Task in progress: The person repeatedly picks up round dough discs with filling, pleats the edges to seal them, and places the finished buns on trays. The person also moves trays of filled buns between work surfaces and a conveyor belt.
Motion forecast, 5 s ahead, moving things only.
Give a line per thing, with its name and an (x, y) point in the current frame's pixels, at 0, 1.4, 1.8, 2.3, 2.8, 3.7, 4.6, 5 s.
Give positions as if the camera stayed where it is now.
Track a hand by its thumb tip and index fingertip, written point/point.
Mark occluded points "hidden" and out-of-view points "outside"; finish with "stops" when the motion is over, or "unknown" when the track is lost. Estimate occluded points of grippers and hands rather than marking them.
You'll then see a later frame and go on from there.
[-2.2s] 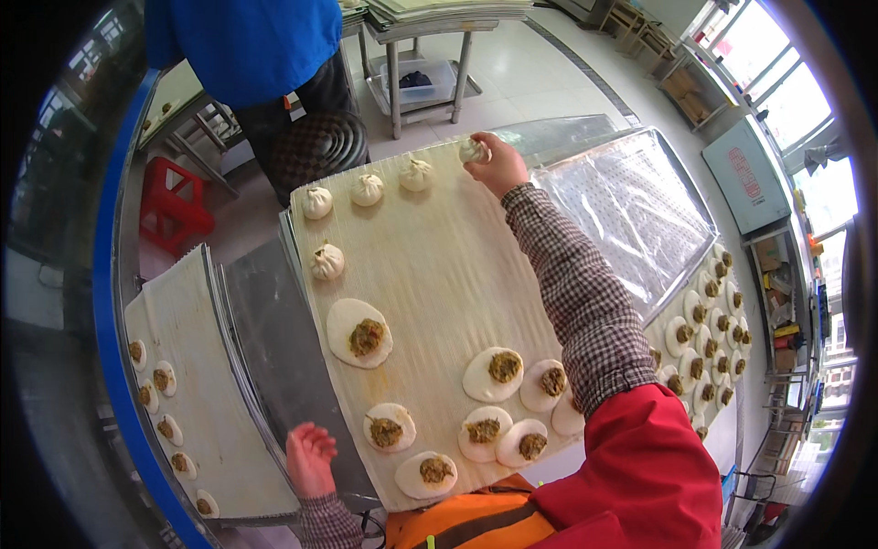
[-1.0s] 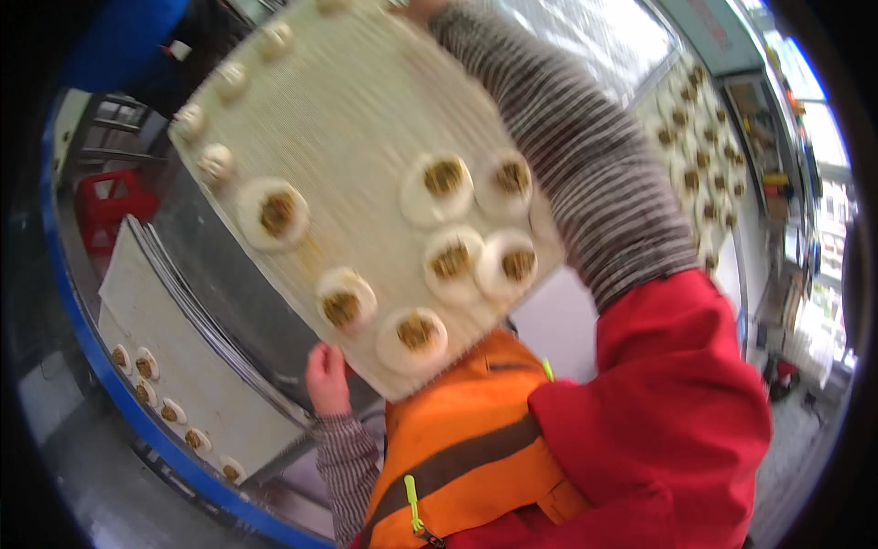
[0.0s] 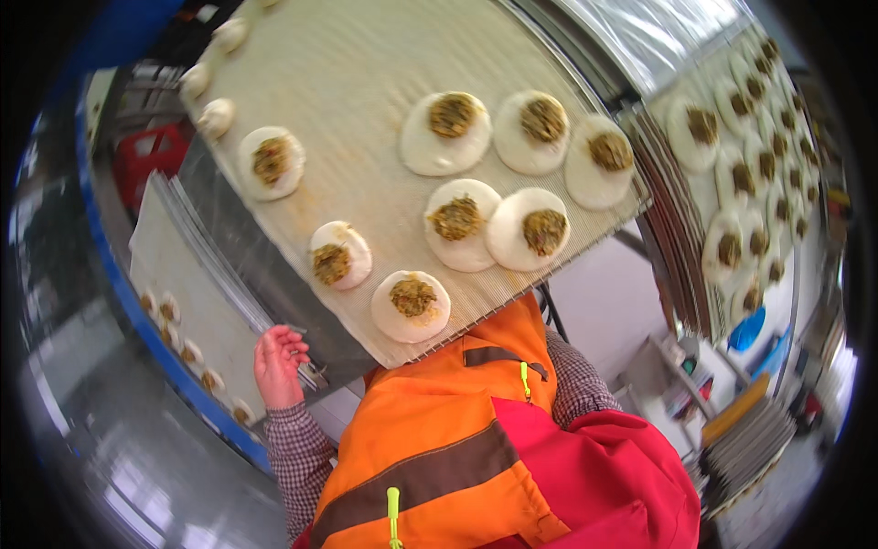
filled dough bun: (410, 306) (385, 377) (420, 371) (438, 376) (447, 379) (432, 380) stops
left hand: (264, 334)/(281, 327) (350, 374)/(361, 352) (394, 364)/(403, 345) (437, 366)/(432, 343) (455, 369)/(456, 349) (438, 370)/(438, 350) (426, 370)/(424, 349) (431, 372)/(429, 351)
right hand: (529, 339)/(532, 337) (492, 297)/(495, 281) (485, 288)/(491, 270) (456, 361)/(458, 356) (457, 368)/(455, 354) (440, 375)/(437, 366) (440, 372)/(434, 362) (434, 374)/(424, 368)

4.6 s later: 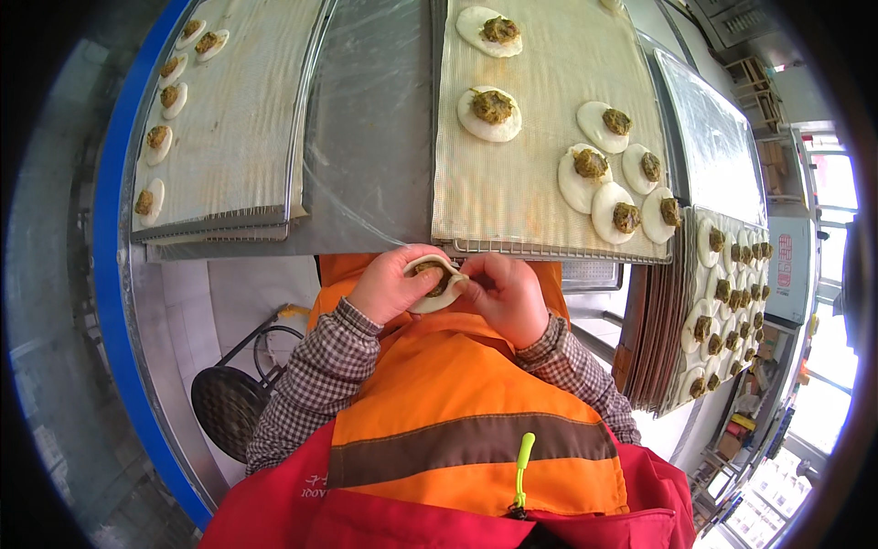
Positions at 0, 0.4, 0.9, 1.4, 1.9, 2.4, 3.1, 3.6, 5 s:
filled dough bun: (434, 283) (434, 289) (426, 284) (415, 269) (410, 273) (400, 260) (405, 268) (409, 275) (422, 279)
left hand: (445, 277)/(450, 259) (441, 287)/(446, 270) (430, 287)/(438, 272) (421, 266)/(434, 250) (413, 268)/(428, 254) (371, 235)/(409, 236) (375, 230)/(421, 251) (386, 242)/(426, 250) (401, 194)/(455, 250)
right hand: (464, 286)/(465, 271) (459, 283)/(457, 268) (445, 283)/(447, 269) (441, 273)/(441, 260) (433, 275)/(434, 256) (425, 269)/(427, 253) (428, 272)/(430, 251) (427, 277)/(430, 256) (441, 290)/(445, 273)

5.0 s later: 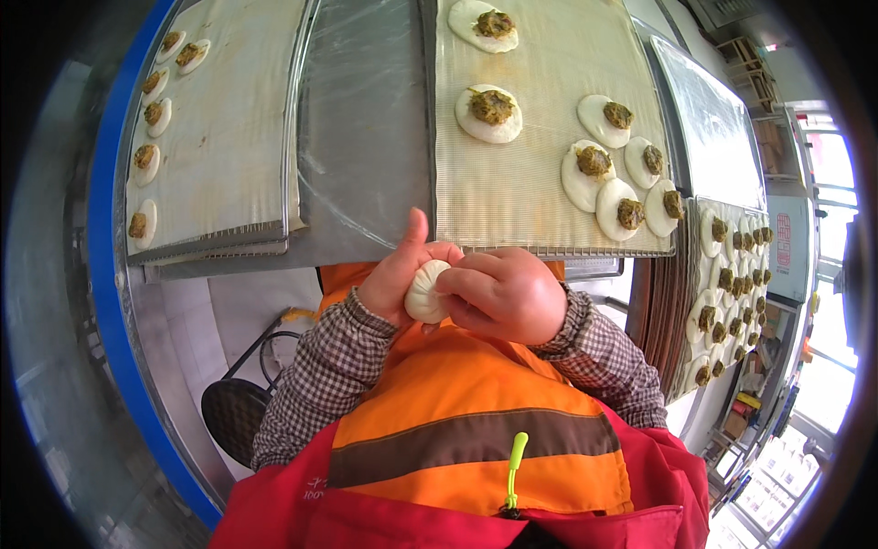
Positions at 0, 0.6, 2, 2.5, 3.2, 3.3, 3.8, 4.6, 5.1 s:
filled dough bun: (429, 291) (429, 197) (636, 82) (610, 23) (623, 21) stops
filled dough bun: (604, 119) (604, 119) (604, 119) (604, 119) (572, 97) (578, 98) (530, 222) (473, 256) (470, 264)
left hand: (403, 204)/(460, 258) (380, 139)/(443, 171) (509, 42)/(532, 55) (599, 119)/(574, 107) (586, 115)/(579, 95) (591, 107)/(583, 91) (534, 191)/(538, 173) (485, 233)/(494, 216) (486, 252)/(491, 232)
right hand: (450, 302)/(453, 286) (524, 112)/(526, 102) (625, 112)/(631, 60) (602, 32)/(611, 12) (698, 180)/(695, 158) (693, 175)/(690, 154) (568, 209)/(567, 198) (514, 243)/(520, 227) (502, 252)/(508, 236)

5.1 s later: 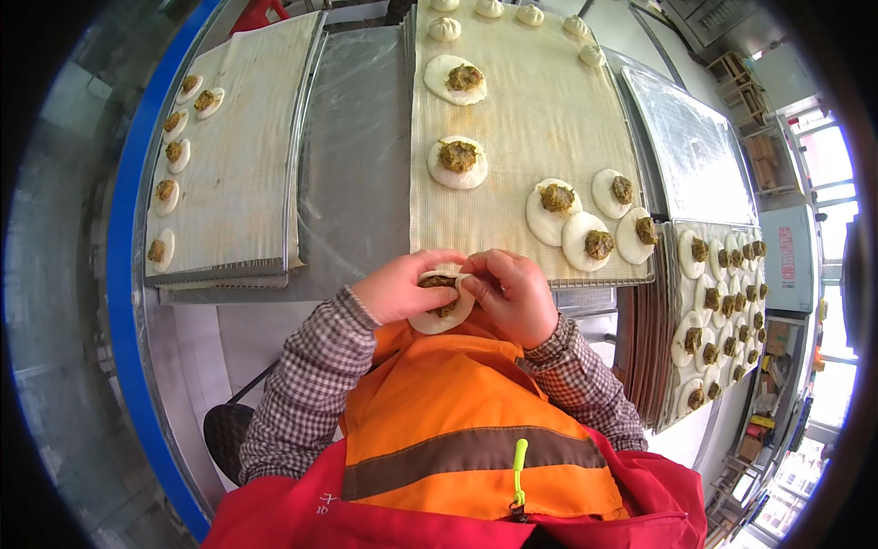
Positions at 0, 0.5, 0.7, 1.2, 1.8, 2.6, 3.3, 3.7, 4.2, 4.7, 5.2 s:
filled dough bun: (442, 298) (443, 294) (444, 294) (449, 295) (448, 301) (438, 296) (438, 305) (436, 278) (439, 267) (436, 284) (434, 281)
left hand: (454, 286)/(462, 269) (456, 287)/(460, 271) (457, 283)/(466, 263) (454, 300)/(464, 281) (446, 304)/(456, 284) (444, 291)/(455, 274) (445, 294)/(458, 286) (439, 272)/(453, 260) (415, 235)/(445, 245) (410, 231)/(449, 266) (404, 258)/(445, 257)
right hand: (467, 285)/(473, 271) (471, 285)/(476, 273) (474, 286)/(478, 277) (473, 295)/(474, 280) (465, 301)/(469, 291) (458, 294)/(461, 282) (457, 296)/(456, 285) (461, 282)/(463, 274) (459, 268)/(464, 258) (458, 285)/(461, 269) (459, 291)/(463, 276)

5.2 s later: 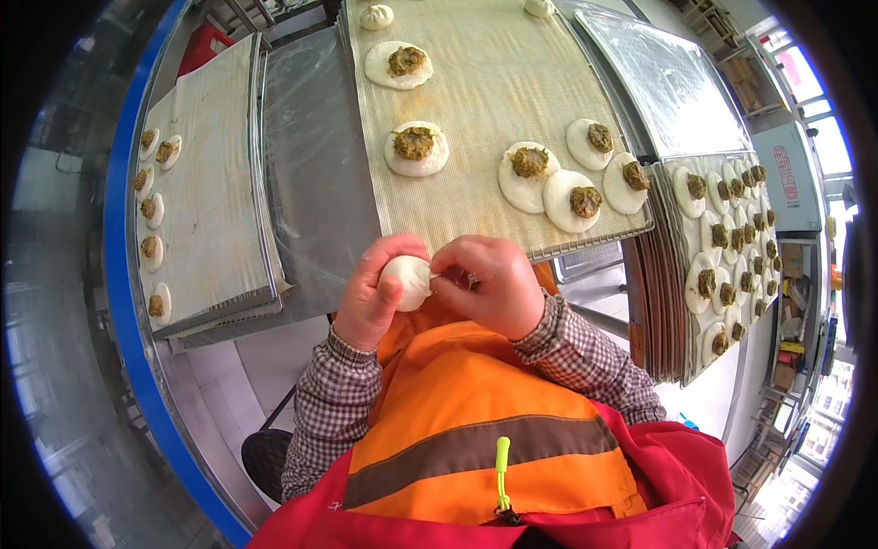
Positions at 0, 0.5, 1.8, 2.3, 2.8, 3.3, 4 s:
filled dough bun: (407, 283) (410, 288) (487, 198) (496, 210) (466, 275) (528, 213) (492, 4)
left hand: (369, 267)/(421, 251) (389, 274)/(425, 257) (448, 143)/(503, 190) (461, 144)/(515, 202) (427, 190)/(491, 245) (470, 129)/(517, 136) (540, 164)/(517, 135)
right hand: (441, 285)/(440, 269) (440, 294)/(436, 276) (560, 169)/(561, 159) (558, 183)/(557, 176) (499, 294)/(493, 273) (526, 251)/(510, 167) (491, 18)/(486, 1)

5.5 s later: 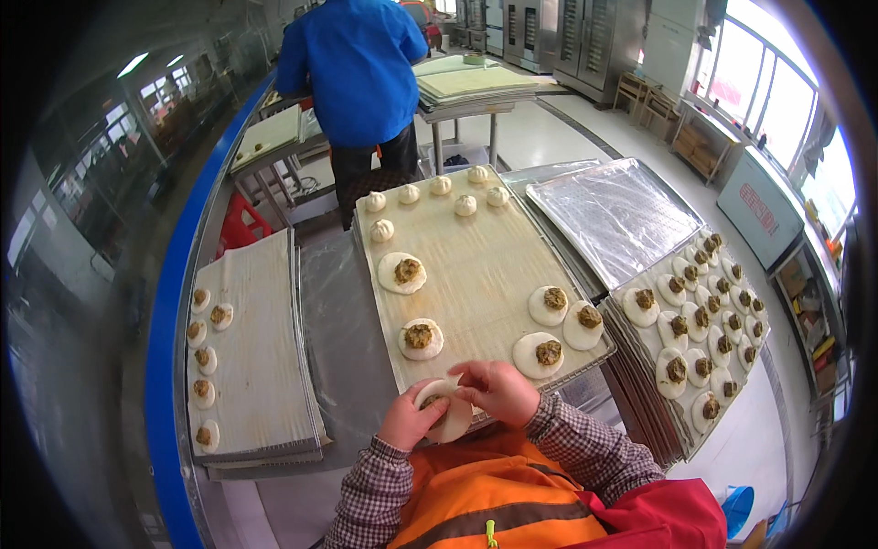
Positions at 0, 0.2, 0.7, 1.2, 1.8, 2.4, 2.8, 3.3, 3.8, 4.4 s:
dough disc with filling: (446, 410) (452, 420) (463, 433) (454, 427) (456, 427) (458, 425) (460, 416) stops
left hand: (447, 401)/(443, 386) (455, 411)/(454, 399) (474, 417)/(483, 406) (463, 421)/(468, 407) (465, 421)/(468, 409) (464, 424)/(467, 410) (467, 411)/(468, 399) (469, 413)/(474, 400) (463, 418)/(468, 406) (463, 406)/(471, 399)
right hand: (462, 395)/(460, 385) (468, 402)/(469, 392) (483, 410)/(485, 401) (474, 411)/(472, 401) (477, 414)/(479, 406) stops

